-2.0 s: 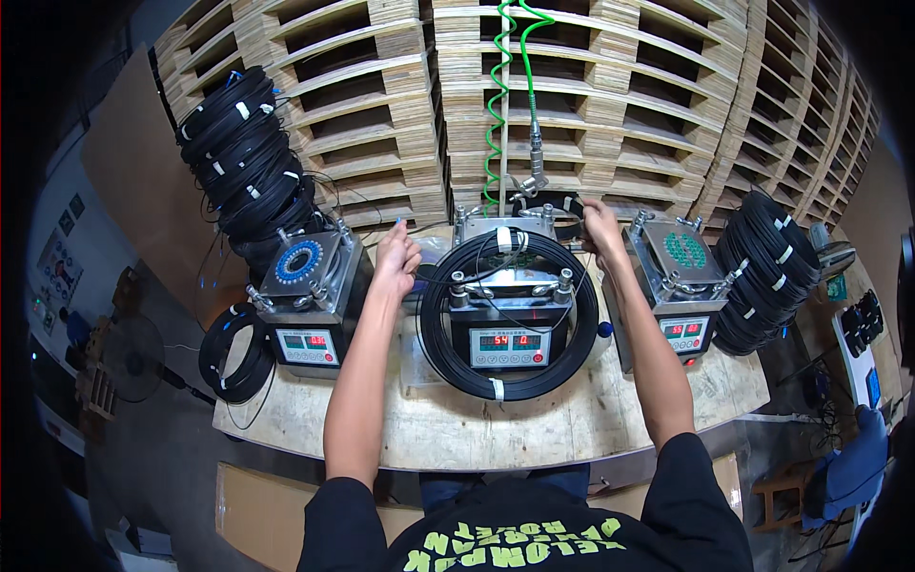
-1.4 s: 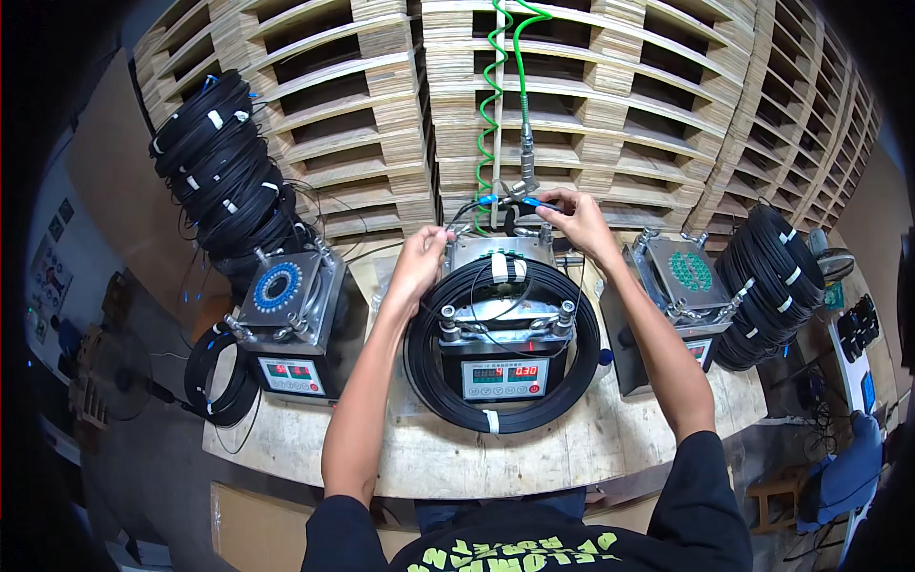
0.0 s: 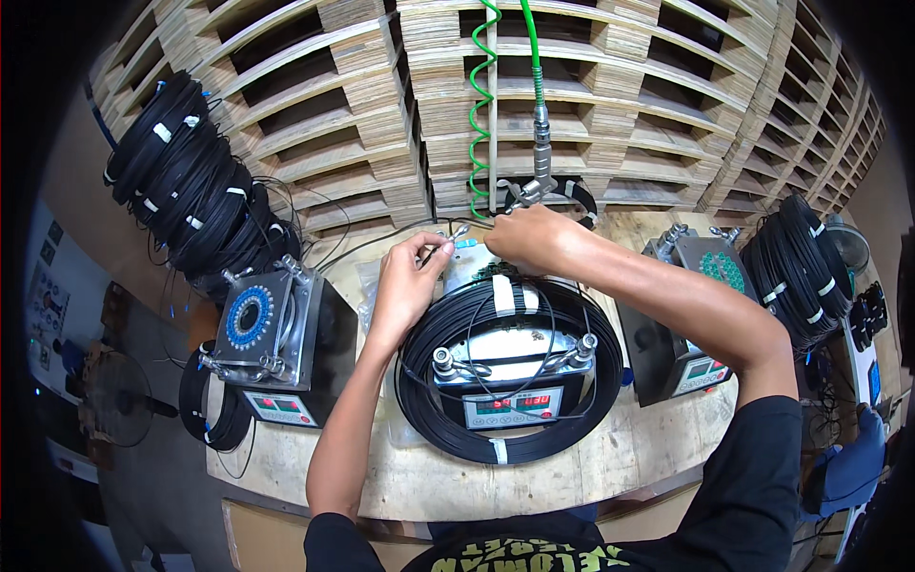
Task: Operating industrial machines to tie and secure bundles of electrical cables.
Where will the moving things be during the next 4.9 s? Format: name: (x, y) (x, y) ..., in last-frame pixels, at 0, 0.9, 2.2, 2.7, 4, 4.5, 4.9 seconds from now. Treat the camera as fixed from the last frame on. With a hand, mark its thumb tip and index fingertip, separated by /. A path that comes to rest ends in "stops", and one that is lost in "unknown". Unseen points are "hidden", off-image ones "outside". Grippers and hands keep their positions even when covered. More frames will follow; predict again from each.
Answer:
left hand: (450, 249)/(444, 248) (479, 258)/(476, 254) (487, 264)/(488, 255) (497, 269)/(499, 247) (496, 266)/(501, 239) (494, 268)/(498, 240) (439, 215)/(455, 198)
right hand: (516, 255)/(512, 250) (525, 264)/(522, 250) (518, 264)/(518, 249) (541, 243)/(533, 234) (548, 208)/(544, 209) (555, 210)/(546, 206) (564, 226)/(580, 200)

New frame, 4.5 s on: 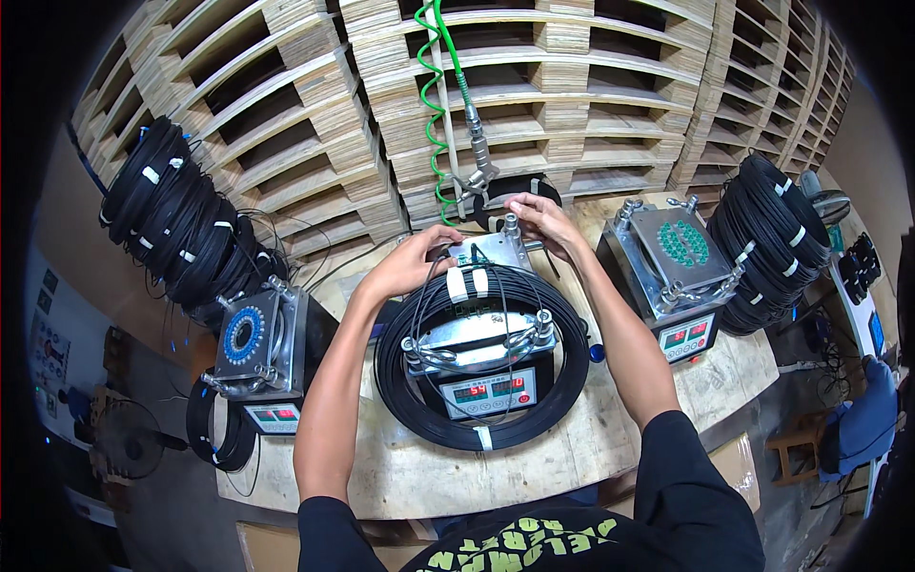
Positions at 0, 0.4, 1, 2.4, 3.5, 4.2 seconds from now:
metal clamp post with lever: (510, 223) (510, 223) (515, 220) (524, 211) (509, 229) (509, 229)
left hand: (458, 265)/(460, 240) (403, 224)/(415, 207) (388, 220)/(411, 219) (378, 311)/(383, 301) (404, 364)/(391, 369) (405, 370)/(395, 367)
right hand: (511, 206)/(504, 203) (519, 219)/(535, 193) (507, 245)/(525, 204) (530, 233)/(535, 208) (562, 300)/(560, 283) (564, 302)/(566, 282)

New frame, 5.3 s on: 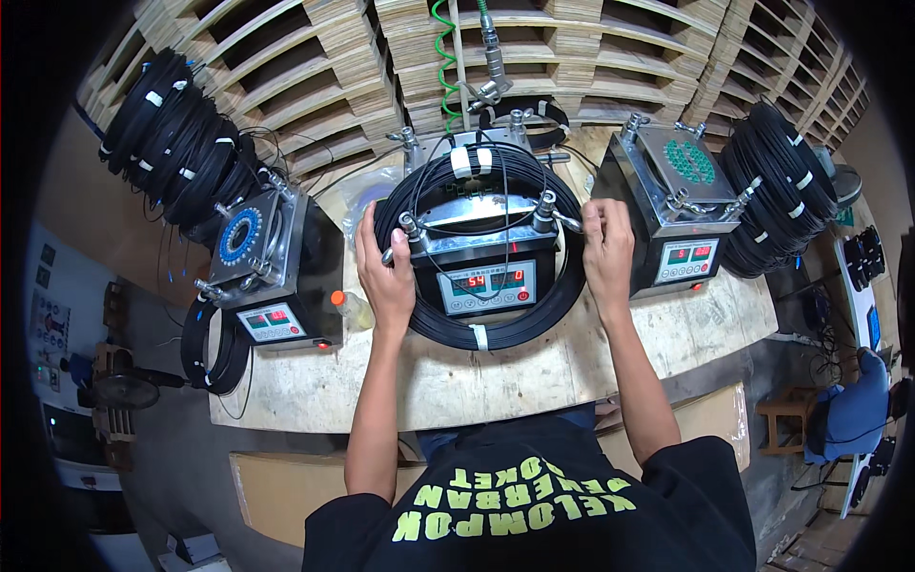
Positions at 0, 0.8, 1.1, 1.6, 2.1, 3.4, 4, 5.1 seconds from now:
left hand: (397, 232)/(373, 206) (400, 231)/(376, 208) (400, 232)/(376, 212) (402, 229)/(379, 206) (403, 230)/(380, 208) (369, 158)/(376, 174) (388, 131)/(401, 137) (418, 119)/(384, 120)
right hand: (578, 211)/(591, 207) (569, 224)/(575, 226) (561, 230)/(578, 219) (520, 296)/(526, 270) (525, 295)/(523, 279) (568, 129)/(563, 139) (517, 109)/(526, 122) (524, 104)/(519, 118)

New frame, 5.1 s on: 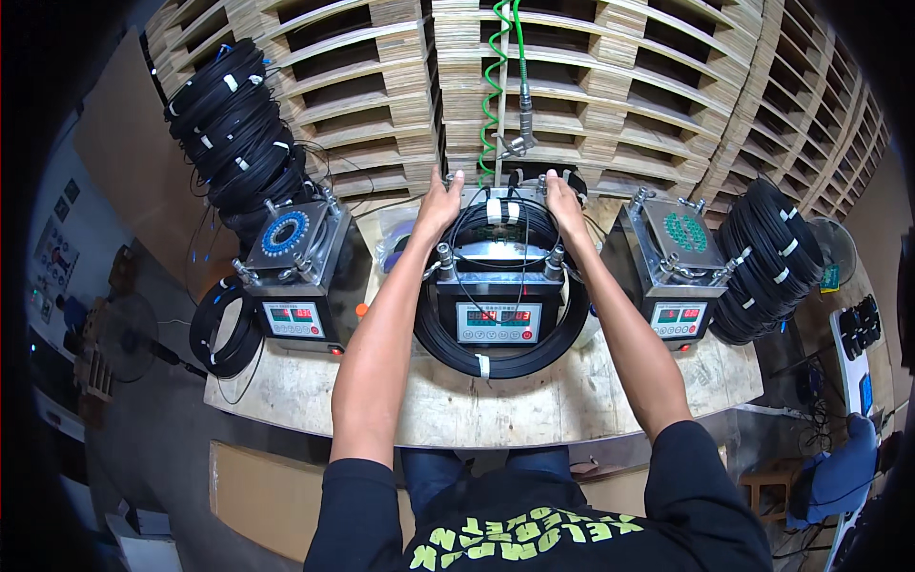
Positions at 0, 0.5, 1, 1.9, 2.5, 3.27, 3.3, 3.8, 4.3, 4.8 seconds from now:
left hand: (460, 170)/(430, 166) (456, 176)/(431, 177) (464, 176)/(437, 172) (468, 188)/(437, 173) (464, 188)/(437, 173) (466, 186)/(439, 176) (466, 186)/(438, 176) (468, 185)/(441, 175) (466, 180)/(437, 172) (461, 174)/(436, 177)
right hand: (550, 172)/(543, 183) (547, 177)/(547, 188) (541, 176)/(550, 192) (539, 178)/(552, 173) stops

